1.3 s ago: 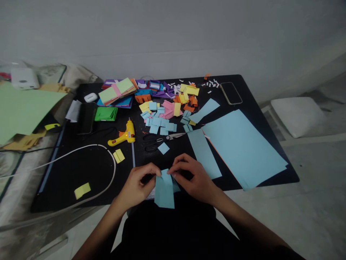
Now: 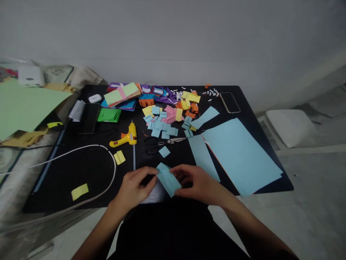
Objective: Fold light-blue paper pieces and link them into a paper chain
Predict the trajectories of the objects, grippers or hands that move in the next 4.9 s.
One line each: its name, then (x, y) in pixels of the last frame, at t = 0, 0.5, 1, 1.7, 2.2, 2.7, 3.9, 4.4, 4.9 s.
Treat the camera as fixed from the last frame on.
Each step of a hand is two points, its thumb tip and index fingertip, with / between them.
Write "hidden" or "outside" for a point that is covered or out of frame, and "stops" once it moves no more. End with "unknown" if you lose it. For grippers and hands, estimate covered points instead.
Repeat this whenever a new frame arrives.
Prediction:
folded light-blue paper piece: (168, 179) (168, 176) (170, 174) (167, 179) (164, 191) (163, 187) (160, 162) (162, 164) (163, 157)
left hand: (155, 175)/(158, 175) (155, 174)/(158, 173) (156, 174)/(160, 175) (161, 169)/(159, 165) (165, 175)/(168, 174) (165, 172)/(166, 173) (157, 173)/(163, 169) (157, 174)/(166, 170) (159, 167)/(164, 167)
right hand: (176, 195)/(168, 175) (178, 180)/(170, 176) (175, 177)/(172, 172) (176, 179)/(176, 182) (170, 175)/(170, 173) (172, 172)/(170, 171) (167, 167)/(169, 169) (167, 171)/(167, 171) (169, 172)/(164, 167)

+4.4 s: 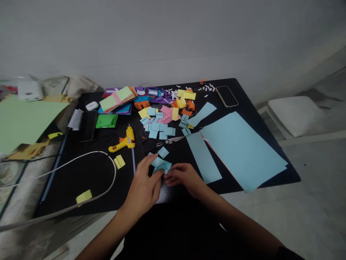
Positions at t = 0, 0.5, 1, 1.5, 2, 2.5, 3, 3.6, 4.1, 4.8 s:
folded light-blue paper piece: (161, 165) (161, 158) (169, 152) (169, 153) (168, 153) (167, 154) (164, 154) (165, 159) stops
left hand: (157, 176)/(165, 171) (158, 168)/(163, 168) (150, 163)/(146, 157) (164, 167)/(164, 173) (164, 168)/(165, 173) (164, 165)/(164, 174) (165, 169)/(161, 164) (163, 166)/(163, 163) (165, 168)/(163, 164) (165, 167)/(165, 165)
right hand: (166, 171)/(167, 172) (168, 172)/(163, 168) (171, 162)/(170, 163) (168, 167)/(167, 169) (169, 167)/(167, 169) (170, 171)/(164, 169) (173, 170)/(164, 168) (167, 169)/(174, 155) (166, 168)/(167, 162) (168, 168)/(168, 166)

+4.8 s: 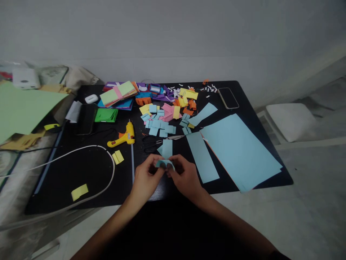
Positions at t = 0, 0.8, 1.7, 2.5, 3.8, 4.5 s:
folded light-blue paper piece: (166, 158) (167, 159) (168, 162) (166, 165) (155, 166) (152, 172)
left hand: (164, 164)/(164, 162) (165, 165)/(165, 161) (162, 168)/(161, 171) (164, 168)/(164, 170) (154, 165)/(153, 169) (153, 167)/(148, 175)
right hand: (167, 166)/(167, 164) (172, 165)/(166, 156) (169, 167)/(172, 161) (167, 167)/(168, 168) (212, 117)/(210, 117) (225, 106)/(234, 99)

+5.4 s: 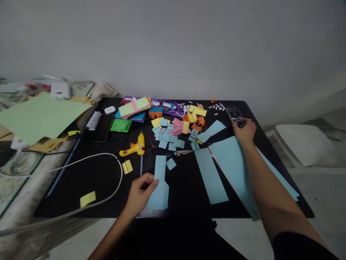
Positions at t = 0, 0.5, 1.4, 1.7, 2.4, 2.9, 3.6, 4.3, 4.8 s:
folded light-blue paper piece: (159, 184) (160, 184) (165, 179) (166, 181) (168, 182) (165, 182) stops
left hand: (158, 179)/(156, 186) (159, 180)/(157, 187) (164, 180)/(164, 184) (166, 182)/(165, 187) (165, 181)/(164, 186) stops
right hand: (234, 123)/(239, 121) (233, 125)/(242, 120) (164, 184)/(165, 185) (166, 184)/(171, 189) (170, 182)/(171, 187) (230, 124)/(242, 117) (232, 124)/(239, 121) stops

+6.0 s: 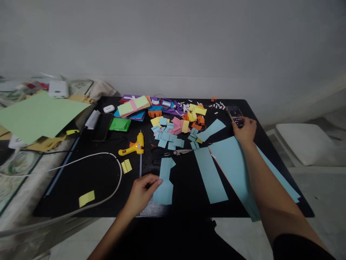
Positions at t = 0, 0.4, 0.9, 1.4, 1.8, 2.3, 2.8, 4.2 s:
folded light-blue paper piece: (164, 182) (164, 182) (164, 182) (164, 182) (165, 179) (165, 180) (165, 185) (176, 182)
left hand: (162, 180)/(161, 185) (162, 180)/(161, 185) (161, 181)/(161, 184) (161, 180)/(161, 185) (162, 179)/(161, 184) (164, 184)/(163, 189) (163, 184)/(164, 192) (16, 241)/(27, 243)
right hand: (233, 124)/(238, 119) (233, 123)/(236, 120) (233, 123)/(238, 118) (240, 118)/(247, 115) (186, 163)/(184, 160) (166, 180)/(169, 186) (163, 186)/(168, 189) (175, 179)/(180, 184)

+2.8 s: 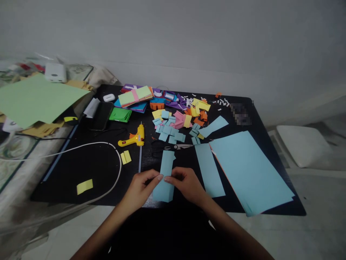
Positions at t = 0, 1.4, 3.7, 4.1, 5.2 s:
folded light-blue paper piece: (165, 177) (175, 175) stops
yellow-topped bundle of colored paper with blue band: hidden outside (114, 132) (115, 134) hidden
left hand: (163, 176)/(163, 184) (11, 224)/(23, 227) (116, 130)/(123, 124) (117, 146)/(114, 134) unknown
right hand: (162, 178)/(167, 182) (175, 172)/(179, 177) (176, 170)/(177, 168) (176, 170)/(177, 172) (175, 170)/(177, 173)

